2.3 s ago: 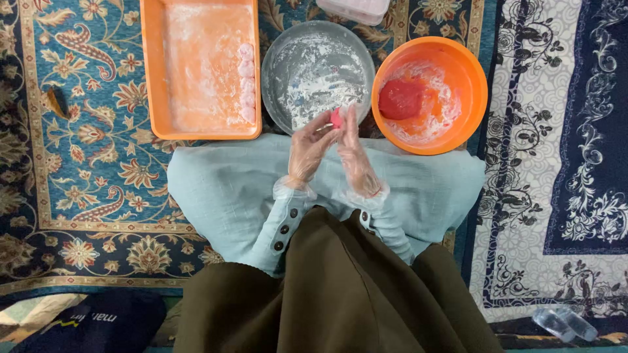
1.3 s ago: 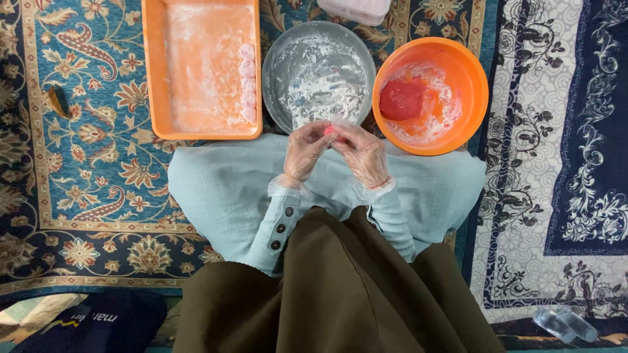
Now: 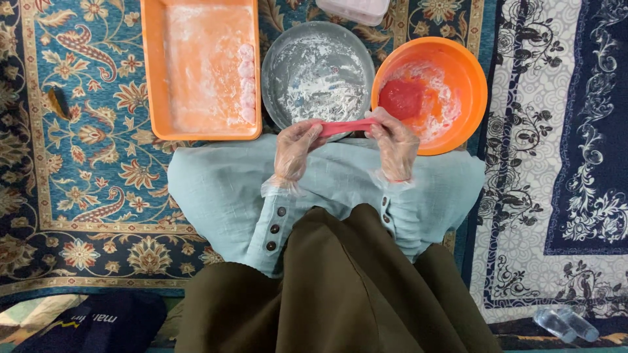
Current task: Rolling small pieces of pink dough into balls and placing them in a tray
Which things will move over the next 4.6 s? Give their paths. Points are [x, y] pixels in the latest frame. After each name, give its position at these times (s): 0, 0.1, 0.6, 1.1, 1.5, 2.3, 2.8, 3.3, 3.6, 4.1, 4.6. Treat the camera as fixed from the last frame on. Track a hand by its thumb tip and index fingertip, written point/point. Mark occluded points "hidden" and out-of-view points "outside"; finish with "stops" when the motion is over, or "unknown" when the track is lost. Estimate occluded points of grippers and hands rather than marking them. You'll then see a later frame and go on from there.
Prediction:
small pink dough piece: [346, 126] [344, 125] [325, 122] [330, 133] [335, 132] [343, 124] [323, 118] [331, 128] [328, 130] [338, 126] [337, 124]
left hand: [322, 123]/[320, 122] [323, 123]/[325, 119] [324, 123]/[324, 112] [337, 133]/[333, 125] [330, 129]/[326, 126] [316, 124]/[316, 120] [331, 124]/[325, 109] [332, 128]/[329, 119] [325, 127]/[322, 123] [317, 123]/[314, 120] [310, 121]/[308, 118]
right hand: [371, 126]/[375, 115] [363, 125]/[367, 112] [332, 153]/[339, 113] [324, 145]/[324, 123] [348, 136]/[351, 125] [367, 123]/[371, 112] [324, 164]/[335, 113] [318, 143]/[328, 109] [335, 136]/[335, 123] [354, 126]/[359, 118] [362, 123]/[367, 112]

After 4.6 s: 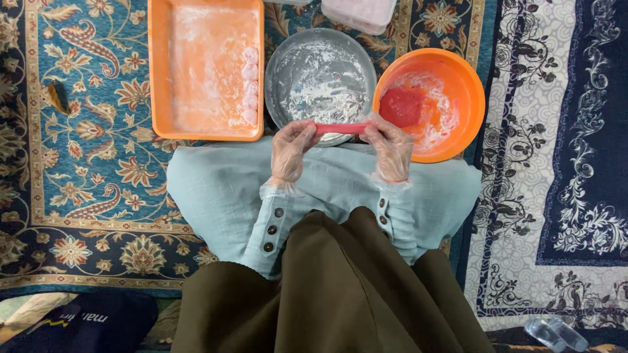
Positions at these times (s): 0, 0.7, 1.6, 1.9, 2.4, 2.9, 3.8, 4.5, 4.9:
small pink dough piece: [341, 128] [325, 125] [339, 135] [346, 133] [345, 129] [333, 123] [334, 134] [343, 138] [349, 134]
left hand: [314, 125]/[313, 122] [321, 125]/[321, 117] [329, 131]/[325, 129] [324, 130]/[320, 128] [322, 127]/[319, 121] [332, 131]/[324, 113] [328, 128]/[329, 120] [335, 135]/[331, 132] [328, 132]/[325, 129]
right hand: [365, 128]/[371, 119] [338, 149]/[338, 113] [351, 135]/[355, 126] [367, 133]/[371, 124] [365, 129]/[368, 117] [336, 154]/[347, 114] [334, 143]/[346, 115] [358, 137]/[361, 129] [373, 131]/[378, 123]

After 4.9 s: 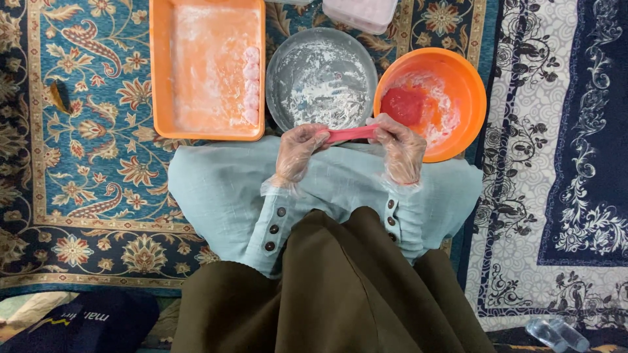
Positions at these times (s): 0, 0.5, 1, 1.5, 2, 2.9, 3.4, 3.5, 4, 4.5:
small pink dough piece: [350, 133] [343, 124] [337, 130] [334, 137] [345, 137] [341, 121] [336, 131] [340, 134] [342, 138] [348, 134]
left hand: [329, 131]/[326, 128] [328, 126]/[332, 118] [329, 130]/[331, 120] [341, 136]/[335, 127] [335, 133]/[332, 129] [338, 127]/[336, 114] [328, 128]/[331, 119] [337, 129]/[339, 120] [336, 135]/[332, 131] [326, 131]/[322, 129]
right hand: [375, 130]/[379, 122] [349, 141]/[353, 113] [347, 140]/[358, 115] [332, 147]/[332, 129] [361, 138]/[366, 131] [339, 152]/[347, 116] [342, 144]/[361, 113] [330, 146]/[348, 108] [354, 141]/[357, 131] [371, 133]/[377, 122]

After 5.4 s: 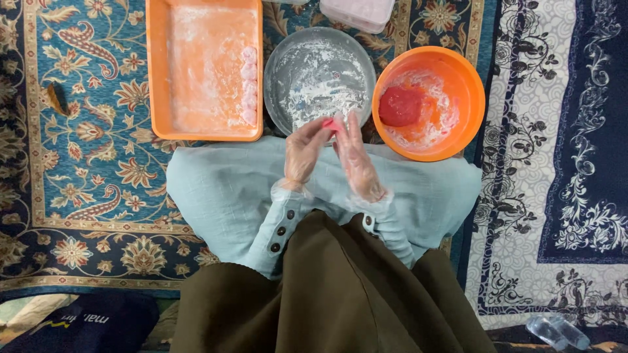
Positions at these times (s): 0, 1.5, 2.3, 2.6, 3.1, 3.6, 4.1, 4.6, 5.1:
small pink dough piece: [333, 125] [344, 140] [344, 128] [334, 125] [339, 136] [343, 137] [348, 132] [343, 123] [336, 128]
left hand: [332, 128]/[330, 116] [334, 136]/[330, 132] [328, 125]/[331, 119] [339, 130]/[333, 114] [340, 134]/[337, 125] [328, 130]/[325, 131] [317, 126]/[316, 125] [338, 127]/[339, 115] [325, 128]/[328, 119]
right hand: [343, 152]/[349, 114] [359, 141]/[362, 133] [351, 135]/[357, 116] [335, 152]/[346, 115] [328, 147]/[333, 123] [357, 138]/[362, 130] [371, 132]/[375, 121] [360, 145]/[357, 122] [358, 133]/[364, 113]

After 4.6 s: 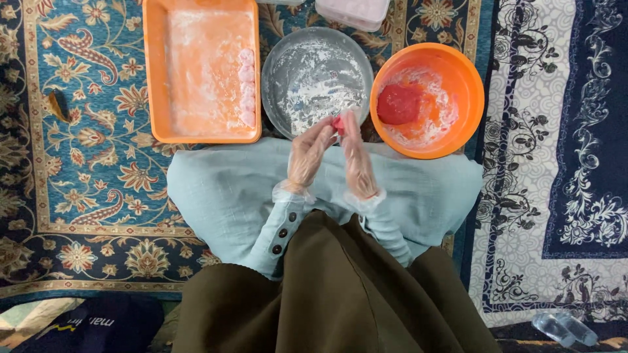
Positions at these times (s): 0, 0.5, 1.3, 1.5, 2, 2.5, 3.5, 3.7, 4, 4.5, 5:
small pink dough piece: [339, 123] [333, 128] [343, 135] [347, 134] [349, 128] [335, 121] [332, 135] [331, 138] [342, 138] [350, 135] [339, 122]
left hand: [333, 126]/[334, 115] [321, 128]/[324, 119] [327, 130]/[326, 127] [324, 130]/[322, 127] [319, 126]/[317, 122] [342, 132]/[334, 115] [336, 138]/[331, 127] [337, 138]/[332, 130] [332, 135]/[329, 132] [324, 132]/[322, 130] [333, 130]/[333, 118]
right hand: [357, 144]/[353, 121] [353, 132]/[359, 112] [361, 135]/[365, 127] [371, 133]/[374, 126] [379, 127]/[382, 119] [335, 155]/[357, 112] [324, 146]/[328, 123] [334, 145]/[333, 130] [354, 140]/[358, 131] [375, 133]/[379, 124] [353, 137]/[352, 111]

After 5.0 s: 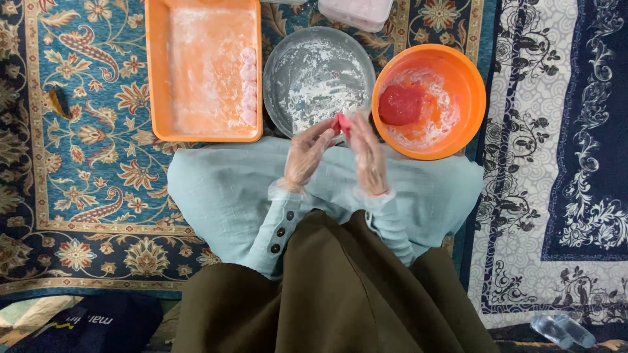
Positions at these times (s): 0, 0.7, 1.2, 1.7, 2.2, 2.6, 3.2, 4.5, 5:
small pink dough piece: [341, 123] [336, 131] [333, 137] [339, 140] [350, 133] [343, 119] [327, 125] [353, 129] [340, 122]
left hand: [335, 131]/[335, 119] [328, 128]/[331, 126] [329, 133]/[328, 129] [332, 133]/[331, 130] [320, 128]/[319, 125] [321, 122]/[330, 112] [318, 123]/[321, 115] [315, 127]/[316, 121] [338, 130]/[335, 113]
right hand: [354, 138]/[354, 112] [352, 140]/[354, 116] [330, 148]/[345, 115] [351, 139]/[353, 133] [377, 131]/[381, 122] [355, 135]/[363, 106] [347, 144]/[355, 111] [387, 129]/[400, 110] [344, 148]/[359, 116]

